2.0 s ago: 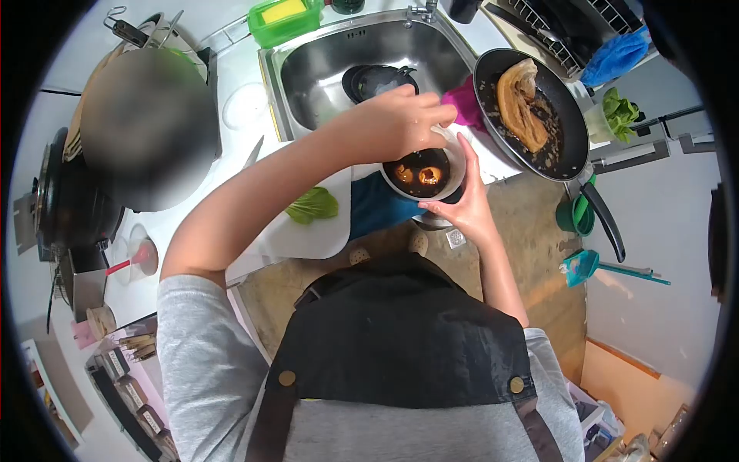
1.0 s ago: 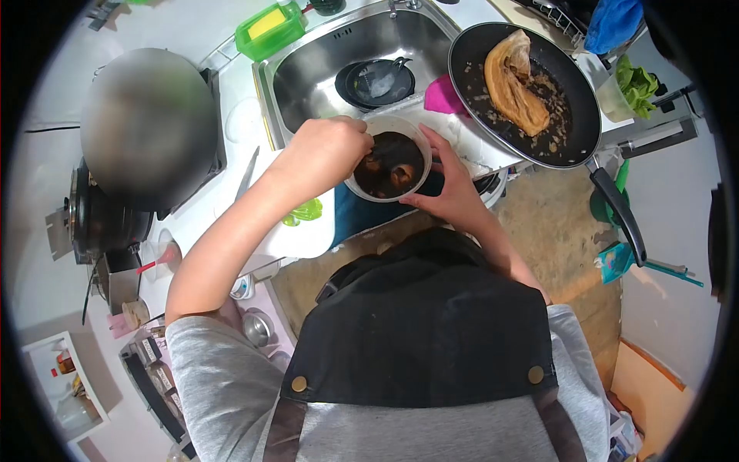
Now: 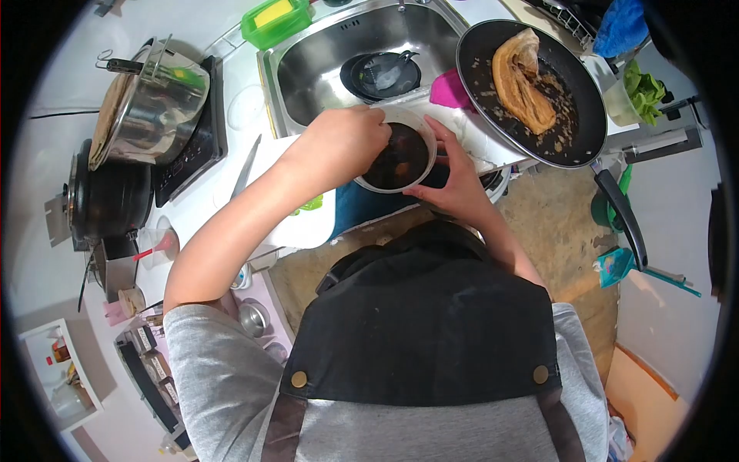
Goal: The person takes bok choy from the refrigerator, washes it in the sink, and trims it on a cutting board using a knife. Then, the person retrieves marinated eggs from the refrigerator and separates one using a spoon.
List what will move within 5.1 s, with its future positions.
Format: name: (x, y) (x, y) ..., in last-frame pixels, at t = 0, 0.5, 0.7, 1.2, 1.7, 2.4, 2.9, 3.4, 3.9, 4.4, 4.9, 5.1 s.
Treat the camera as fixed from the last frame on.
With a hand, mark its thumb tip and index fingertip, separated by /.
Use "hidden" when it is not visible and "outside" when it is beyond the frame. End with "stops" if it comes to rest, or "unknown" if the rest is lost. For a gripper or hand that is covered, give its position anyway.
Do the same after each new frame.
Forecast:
brown marinated egg: (402, 169) (390, 169) (386, 169) (395, 176) (406, 162) (393, 172) (392, 176) (409, 152) (405, 170) (406, 171) (401, 156) (397, 151)
brown marinated egg: (384, 163) (380, 151) hidden hidden hidden hidden hidden hidden (379, 177) (376, 149) hidden hidden
left hand: (379, 145)/(370, 140) (368, 157)/(368, 153) (355, 148)/(356, 145) (371, 136)/(362, 133) (389, 138)/(383, 132) (361, 139)/(361, 136) (364, 144)/(358, 142) (387, 134)/(373, 135) (386, 141)/(377, 142) (354, 145)/(353, 146) (339, 146)/(342, 153) (334, 137)/(338, 145)
right hand: (408, 192)/(428, 117) (407, 192)/(427, 118) (406, 191)/(426, 119) (407, 192)/(427, 118) (406, 191)/(426, 118) (406, 193)/(424, 117) (406, 192)/(425, 117) (407, 191)/(425, 117) (408, 192)/(424, 117) (408, 193)/(426, 119) (416, 175)/(412, 132) (417, 165)/(408, 121)

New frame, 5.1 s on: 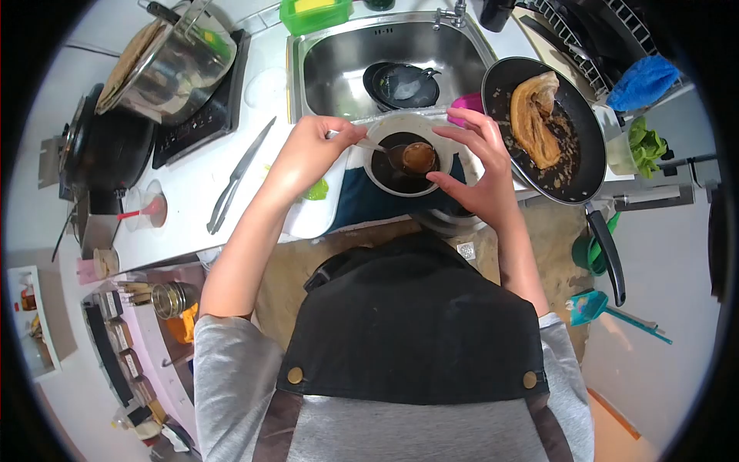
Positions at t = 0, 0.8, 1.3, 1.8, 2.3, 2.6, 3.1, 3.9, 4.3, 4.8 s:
clear plastic tub of dark marinade: (408, 155) (408, 155) (407, 157) (407, 153) (398, 153) (325, 83) (256, 44) (265, 34) stops
small metal spoon: (385, 150) (413, 164) (402, 162) hidden hidden hidden hidden hidden hidden hidden
brown marinated egg: (418, 157) (430, 173) (424, 178) (419, 162) (415, 148) (345, 79) hidden hidden hidden hidden
brown marinated egg: hidden hidden (393, 149) (410, 143) (361, 112) (337, 99) hidden hidden hidden hidden
left hand: (363, 131)/(362, 140) (399, 156)/(392, 157) (386, 156)/(379, 155) (396, 172)/(387, 169) (298, 214)/(291, 206) (224, 242)/(218, 233) (153, 271)/(150, 265) (348, 365)/(357, 368) (307, 380)/(313, 380) (268, 409)/(268, 406)
right hand: (436, 173)/(439, 132) (450, 181)/(453, 149) (427, 170)/(444, 115) (425, 170)/(446, 108) (439, 142)/(416, 119) (364, 67)/(349, 53) (279, 14)/(279, 15) (229, 62)/(239, 32) (132, 296)/(129, 293) (127, 289)/(122, 276)

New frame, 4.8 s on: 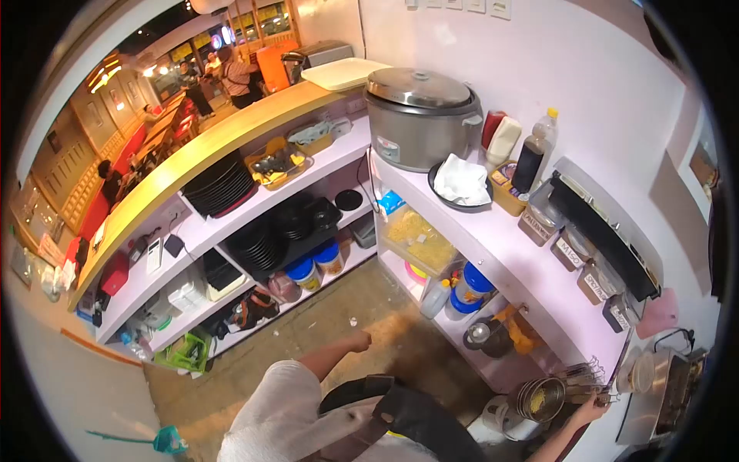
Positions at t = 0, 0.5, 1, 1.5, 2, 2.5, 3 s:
metal strainer basket with noodles: (540, 400) (547, 402) (578, 412) outside outside outside outside
left hand: (365, 348)/(369, 344) (375, 370)/(373, 371) (434, 314)/(436, 313) (529, 451)/(530, 454) unknown
right hand: (596, 394)/(606, 398) (608, 395)/(606, 393) (631, 438)/(649, 435) unknown

